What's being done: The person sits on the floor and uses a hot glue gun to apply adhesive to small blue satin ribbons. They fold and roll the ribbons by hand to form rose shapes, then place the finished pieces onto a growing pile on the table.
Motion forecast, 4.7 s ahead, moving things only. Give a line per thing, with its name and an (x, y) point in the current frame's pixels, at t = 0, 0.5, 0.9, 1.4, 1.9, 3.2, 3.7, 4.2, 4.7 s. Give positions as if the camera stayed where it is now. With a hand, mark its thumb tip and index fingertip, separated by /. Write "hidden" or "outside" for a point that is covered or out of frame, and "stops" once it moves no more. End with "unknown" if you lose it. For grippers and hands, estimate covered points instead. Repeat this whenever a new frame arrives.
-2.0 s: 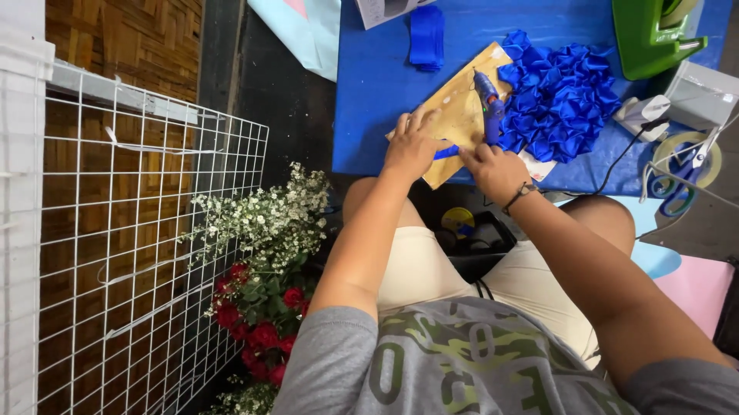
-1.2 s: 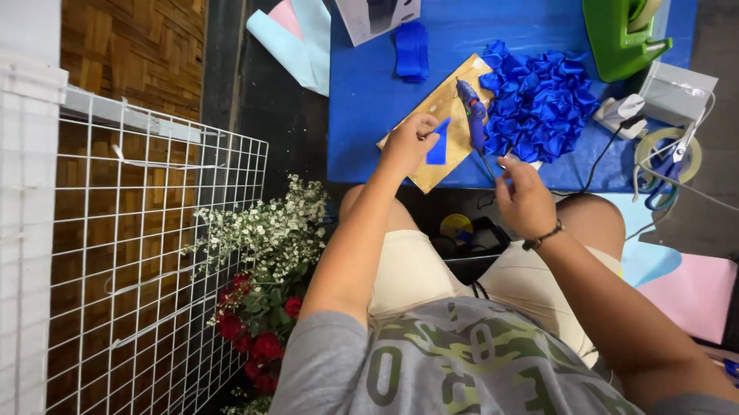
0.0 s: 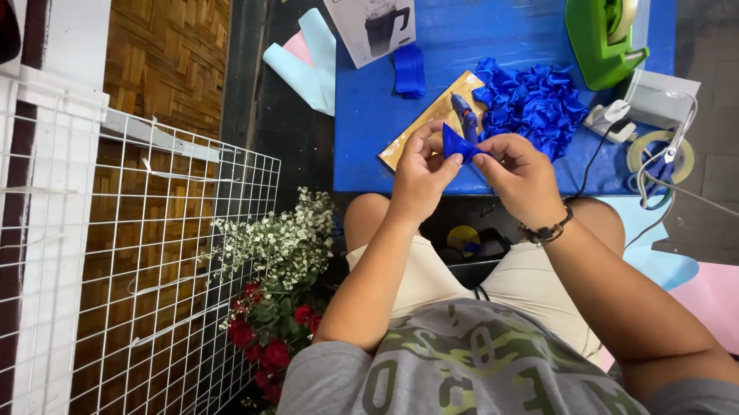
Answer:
blue satin ribbon piece: (458, 145) (460, 141) (455, 139) (459, 139) (466, 142) (470, 152) (467, 152) (464, 157) (478, 148)
left hand: (462, 158)/(445, 124) (475, 161)/(448, 118) (460, 156)/(434, 112) (459, 159)/(437, 111) (460, 156)/(439, 107) (476, 170)/(463, 120) (475, 168)/(464, 119) (469, 171)/(459, 123) (474, 166)/(457, 125)
right hand: (476, 158)/(480, 149) (480, 154)/(482, 152) (474, 165)/(475, 139) (471, 168)/(474, 159) (470, 161)/(478, 147) (485, 143)/(490, 128) (493, 154)/(481, 153) (518, 146)/(498, 134) (489, 156)/(490, 159)

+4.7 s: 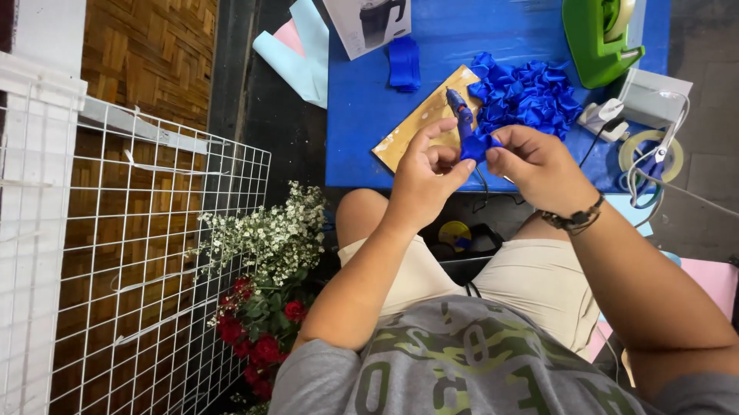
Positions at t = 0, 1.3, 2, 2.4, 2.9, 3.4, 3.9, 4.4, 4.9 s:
blue satin ribbon piece: (476, 145) (481, 149) (482, 151) (482, 153) (473, 174) (484, 204) hidden hidden hidden
left hand: (472, 164)/(455, 121) (478, 171)/(463, 124) (477, 168)/(463, 128) (476, 170)/(464, 129) (472, 190)/(463, 150) (431, 218)/(421, 197) (431, 212)/(424, 193) (394, 126)/(400, 114) (398, 88)/(407, 86)
right hand: (487, 153)/(487, 157) (496, 147)/(492, 150) (493, 154)/(486, 161) (484, 165)/(482, 165) (486, 177)/(484, 170) (497, 203)/(492, 200) (506, 200)/(500, 199) (562, 221)/(549, 217) (627, 268)/(616, 258)

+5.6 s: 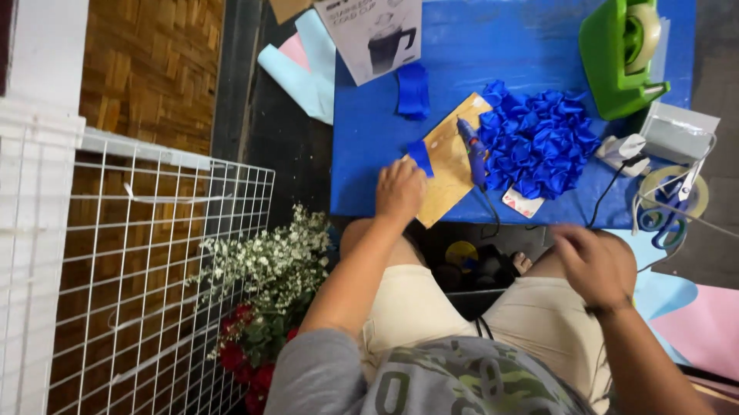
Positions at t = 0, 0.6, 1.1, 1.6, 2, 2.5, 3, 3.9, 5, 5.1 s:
blue hot glue gun: (475, 146) (468, 141) (461, 174) (457, 173) (460, 176) (463, 184) (467, 192) (461, 169) (472, 146) (472, 149)
blue satin ribbon piece: (418, 159) (426, 180) (428, 178) (428, 178) (428, 178) (429, 178) (429, 178) (429, 179) (429, 183) (429, 185)
left hand: (421, 179)/(418, 180) (426, 195)/(427, 176) (430, 194)/(427, 174) (430, 194)/(428, 174) (430, 195)/(428, 175) (430, 195)/(429, 174) (430, 195)/(429, 174) (431, 195)/(426, 175) (422, 170)/(418, 167) (428, 168)/(426, 165)
right hand: (558, 237)/(553, 234) (462, 162)/(473, 149) (454, 191)/(464, 182) (452, 189)/(467, 188) (453, 191)/(470, 189) (458, 199)/(476, 200) (456, 208)/(475, 207) (454, 191)/(472, 188) (461, 168)/(469, 153) (465, 173)/(476, 144)

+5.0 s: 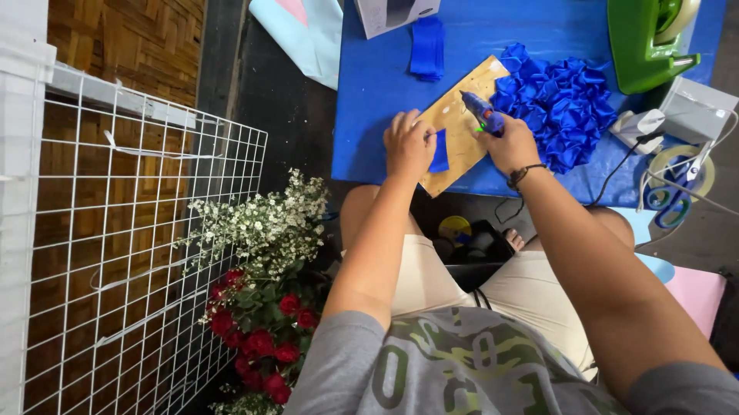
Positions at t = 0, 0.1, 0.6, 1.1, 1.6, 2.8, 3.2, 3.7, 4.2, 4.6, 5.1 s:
blue satin ribbon piece: (439, 151) (440, 153) (430, 162) (430, 170) (438, 160) (436, 162) (440, 163) (442, 162) (450, 158) (445, 140) (462, 145)
left hand: (431, 137)/(428, 133) (439, 135)/(437, 131) (435, 138)/(441, 133) (443, 147)/(450, 135) (428, 159)/(434, 155) (427, 161)/(435, 155) (423, 157)/(443, 157) (422, 166)/(443, 156) (445, 154)/(448, 148) (438, 137)/(435, 119) (460, 153)/(439, 122)
right hand: (473, 137)/(482, 122) (477, 142)/(490, 112) (484, 136)/(482, 106) (447, 155)/(447, 144) (460, 159)/(454, 150) (461, 164)/(449, 162) (464, 165)/(450, 162) (471, 169)/(458, 164) (483, 173)/(473, 156) (490, 183)/(483, 168) (478, 165)/(478, 160)

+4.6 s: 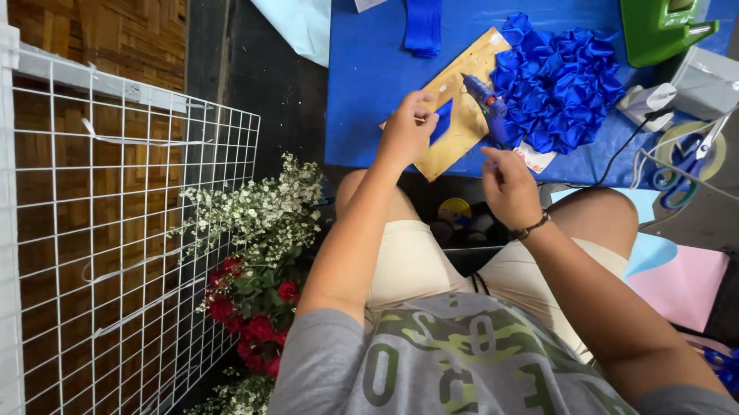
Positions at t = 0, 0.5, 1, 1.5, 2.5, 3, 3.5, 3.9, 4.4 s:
blue satin ribbon piece: (441, 121) (457, 127) (459, 125) (462, 121) (459, 115) (466, 121) (477, 124) (491, 122) (486, 128)
left hand: (434, 118)/(430, 99) (455, 135)/(434, 102) (458, 139)/(443, 98) (462, 135)/(445, 95) (455, 132)/(425, 85) (457, 141)/(429, 85) (467, 141)/(445, 83) (483, 147)/(455, 84) (481, 154)/(448, 85)
right hand: (488, 166)/(481, 150) (475, 148)/(474, 143) (472, 142)/(475, 134) (477, 135)/(481, 133) (490, 148)/(497, 118) (483, 145)/(489, 134) (484, 140)/(492, 135) (494, 138)/(504, 137) (510, 122)/(506, 100)

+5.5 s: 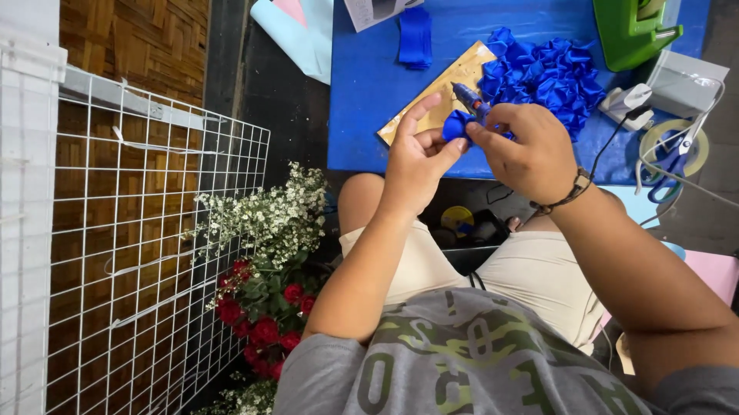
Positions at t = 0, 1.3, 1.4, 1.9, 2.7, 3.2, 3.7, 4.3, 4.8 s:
blue satin ribbon piece: (457, 127) (476, 127) (477, 128) (472, 128) (473, 127) (473, 131) (477, 131) (482, 145) (488, 219)
left hand: (463, 142)/(439, 94) (467, 149)/(446, 101) (467, 149)/(447, 101) (462, 149)/(443, 103) (464, 147)/(444, 101) (467, 144)/(446, 102) (471, 146)/(450, 107) (459, 153)/(441, 123) (407, 189)/(397, 173)
right hand: (489, 126)/(475, 134) (482, 134)/(481, 146) (480, 134)/(478, 148) (484, 140)/(476, 145) (503, 125)/(485, 120) (476, 143)/(478, 145) (481, 140)/(476, 146) (500, 146)/(497, 131) (500, 218)/(494, 211)

